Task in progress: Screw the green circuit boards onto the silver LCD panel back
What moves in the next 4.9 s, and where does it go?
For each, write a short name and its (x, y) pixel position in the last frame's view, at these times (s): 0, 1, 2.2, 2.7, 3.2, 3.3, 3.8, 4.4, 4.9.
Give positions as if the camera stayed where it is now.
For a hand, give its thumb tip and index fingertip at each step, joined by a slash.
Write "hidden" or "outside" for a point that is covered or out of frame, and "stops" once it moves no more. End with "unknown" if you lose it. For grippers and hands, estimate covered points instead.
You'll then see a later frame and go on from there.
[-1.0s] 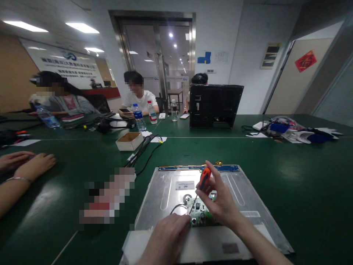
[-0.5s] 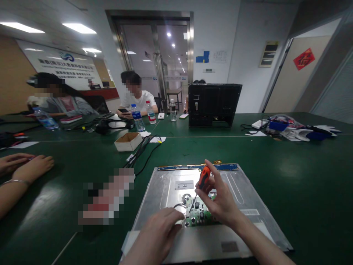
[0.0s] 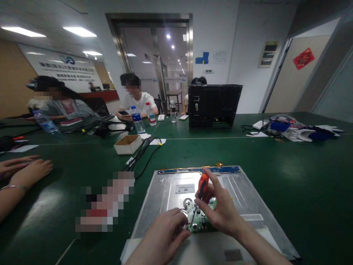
orange and black screwdriver: (200, 194) (199, 202) (197, 203) (197, 203) (197, 204) stops
left hand: (185, 233)/(187, 235) (184, 237)/(190, 237) (184, 234)/(194, 235) (185, 234)/(193, 237) (184, 233)/(195, 231) (185, 233)/(195, 231) stops
right hand: (198, 200)/(202, 167) (196, 209)/(197, 176) (196, 212)/(196, 178) (196, 211)/(195, 179) (196, 211)/(195, 181) (196, 211)/(195, 182) (192, 213)/(193, 184) (197, 213)/(194, 182) (196, 214)/(193, 185)

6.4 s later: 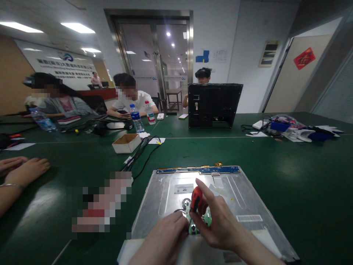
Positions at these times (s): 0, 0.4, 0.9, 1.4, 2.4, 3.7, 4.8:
right hand: (195, 213)/(196, 181) (196, 215)/(193, 183) (193, 214)/(193, 185) (196, 212)/(194, 184) (194, 212)/(191, 183) (198, 214)/(191, 187) (200, 212)/(193, 187)

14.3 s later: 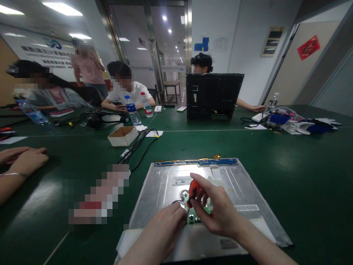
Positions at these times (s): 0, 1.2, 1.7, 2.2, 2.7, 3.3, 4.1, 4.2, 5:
right hand: (195, 202)/(189, 176) (193, 203)/(188, 181) (194, 204)/(190, 180) (195, 205)/(189, 178) (193, 203)/(189, 181) (194, 204)/(190, 180) (194, 204)/(189, 183) (196, 204)/(189, 182) (195, 204)/(190, 186)

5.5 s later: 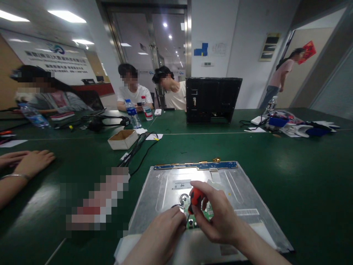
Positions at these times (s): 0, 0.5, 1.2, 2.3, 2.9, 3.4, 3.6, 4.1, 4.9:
right hand: (196, 209)/(189, 187) (192, 209)/(188, 186) (193, 207)/(189, 188) (194, 208)/(188, 187) (194, 207)/(189, 191) (192, 210)/(187, 182) (187, 211)/(186, 185) (191, 207)/(191, 183) (190, 202)/(190, 183)

